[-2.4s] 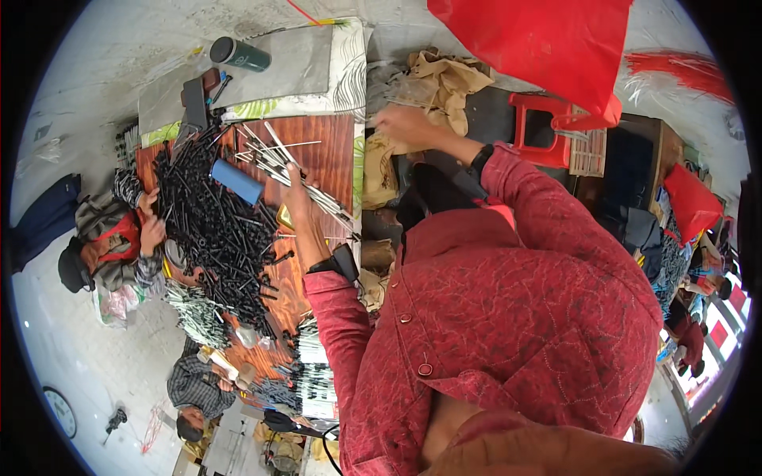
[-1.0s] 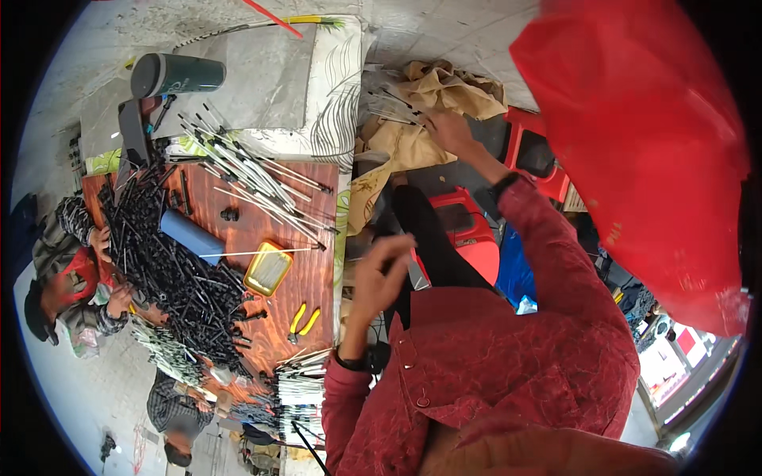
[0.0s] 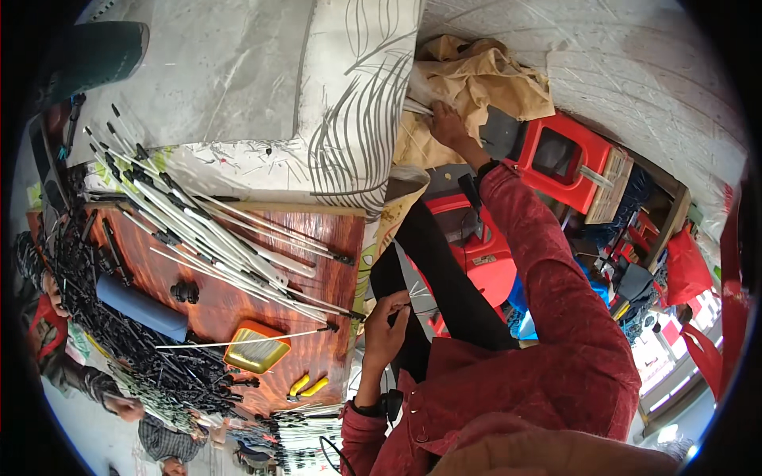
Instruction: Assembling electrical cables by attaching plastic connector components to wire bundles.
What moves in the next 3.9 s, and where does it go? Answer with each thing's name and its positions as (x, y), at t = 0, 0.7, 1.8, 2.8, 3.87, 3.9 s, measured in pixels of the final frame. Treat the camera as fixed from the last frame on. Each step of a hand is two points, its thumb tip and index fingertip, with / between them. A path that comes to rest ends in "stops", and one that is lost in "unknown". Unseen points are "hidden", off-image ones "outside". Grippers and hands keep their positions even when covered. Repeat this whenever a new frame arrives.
small bunch of white rods: (418, 107) (421, 118) (118, 253) (108, 256) stops
tan paper sack: (474, 95) (474, 95) (474, 95) (437, 118) (587, 267) (591, 287)
left hand: (407, 309)/(406, 294) (406, 313)/(403, 298) (387, 374)/(381, 357) (415, 339)/(405, 322) (412, 376)/(409, 355) (416, 379)/(412, 359)
right hand: (426, 120)/(430, 108) (445, 130)/(447, 117) (210, 196)/(181, 165) (489, 76)/(490, 64) (613, 310)/(608, 289) (621, 325)/(617, 303)

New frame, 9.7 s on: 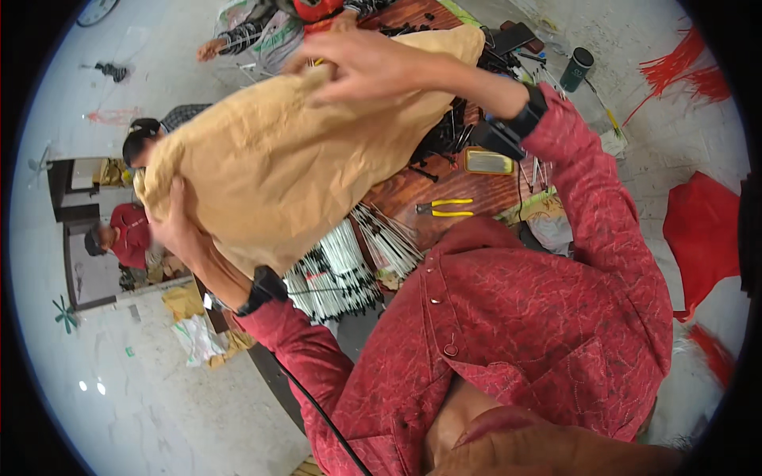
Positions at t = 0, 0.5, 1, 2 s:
tan paper sack: (298, 155) (307, 164) (291, 164) (304, 128)
left hand: (181, 171)/(154, 162) (205, 136)/(186, 129) (243, 243)/(219, 224) (236, 238)/(217, 228)
right hand: (318, 98)/(299, 70) (222, 154)/(212, 125) (210, 94)/(210, 87) unknown

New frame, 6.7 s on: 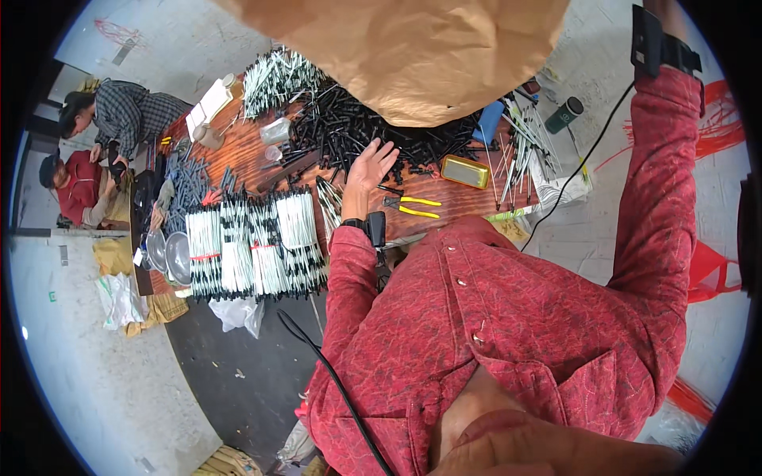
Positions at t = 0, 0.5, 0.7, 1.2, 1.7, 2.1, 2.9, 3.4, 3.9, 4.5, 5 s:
tan paper sack: hidden hidden hidden (513, 55) (623, 229) (604, 299) (568, 347) (564, 357) (577, 351) (568, 341) (551, 323)
left hand: (371, 143)/(378, 138) (387, 144)/(391, 138) (383, 151)/(385, 148) (412, 133)/(425, 129) (445, 163)/(462, 166) (430, 212)/(439, 202) (474, 217)/(484, 227) (455, 212)/(461, 218) (380, 157)/(385, 158) (376, 143)/(381, 144) (365, 152)/(374, 148)

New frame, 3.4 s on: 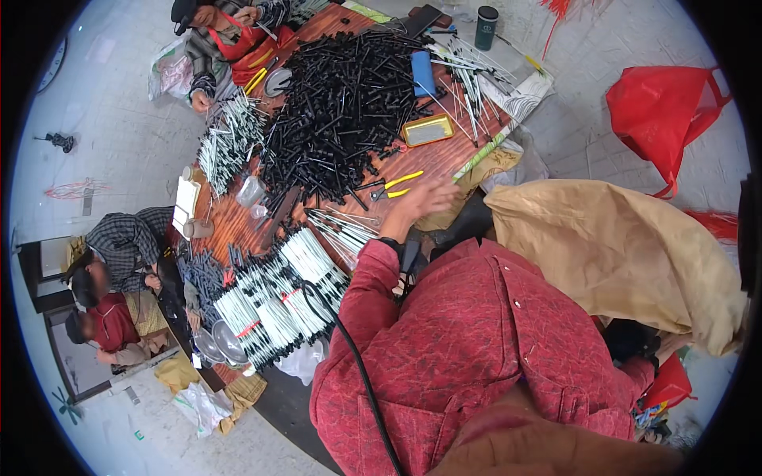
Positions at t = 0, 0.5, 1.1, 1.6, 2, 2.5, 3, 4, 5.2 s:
tan paper sack: (613, 256) (622, 247) (610, 240) (587, 231) (596, 260) (585, 275) (600, 274) (598, 236) (561, 315)
left hand: (443, 181)/(452, 183) (351, 164)/(357, 162) (340, 155)/(346, 152) (334, 171)/(341, 161) (368, 169)/(375, 161) (453, 152)/(456, 151) (491, 148)/(490, 148) (559, 170)/(555, 167) (494, 223)/(491, 221)
right hand: (675, 313)/(692, 315) (701, 290)/(696, 287) (687, 264)/(686, 258) (650, 249)/(652, 247) (644, 283)/(643, 285) (623, 303)/(628, 304) (624, 300)/(623, 304) (647, 288)/(648, 288) (526, 290)/(520, 296)

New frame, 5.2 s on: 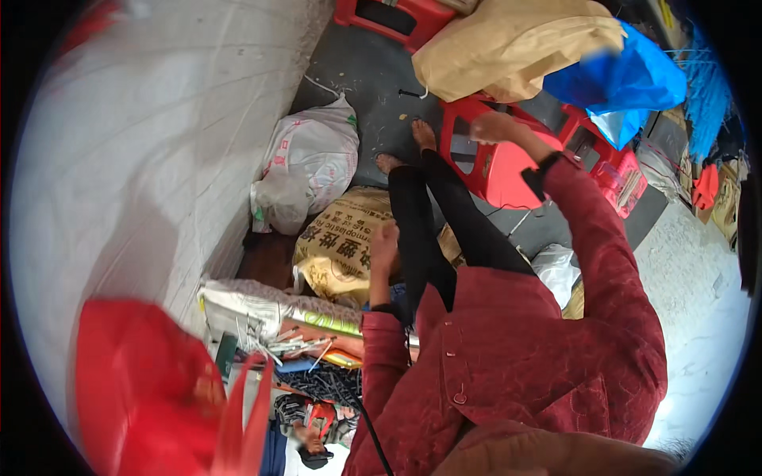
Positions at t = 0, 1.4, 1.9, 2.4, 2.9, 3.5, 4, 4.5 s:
black plastic connector: (408, 93) (379, 144) (418, 161) (390, 256) (349, 332) (363, 357) hidden hidden
left hand: (395, 227)/(392, 221) (413, 225)/(404, 218) (422, 225)/(417, 221) (412, 260)/(409, 250) (398, 332)/(390, 320) (395, 341)/(390, 334) (403, 340)/(397, 331) (361, 342)/(356, 332)
right hand: (472, 140)/(481, 137) (393, 144)/(399, 141) (424, 159)/(428, 158) (402, 237)/(402, 227) (356, 315)/(360, 308) (368, 347)/(368, 342) (327, 379)/(328, 374) (259, 324)/(251, 319)

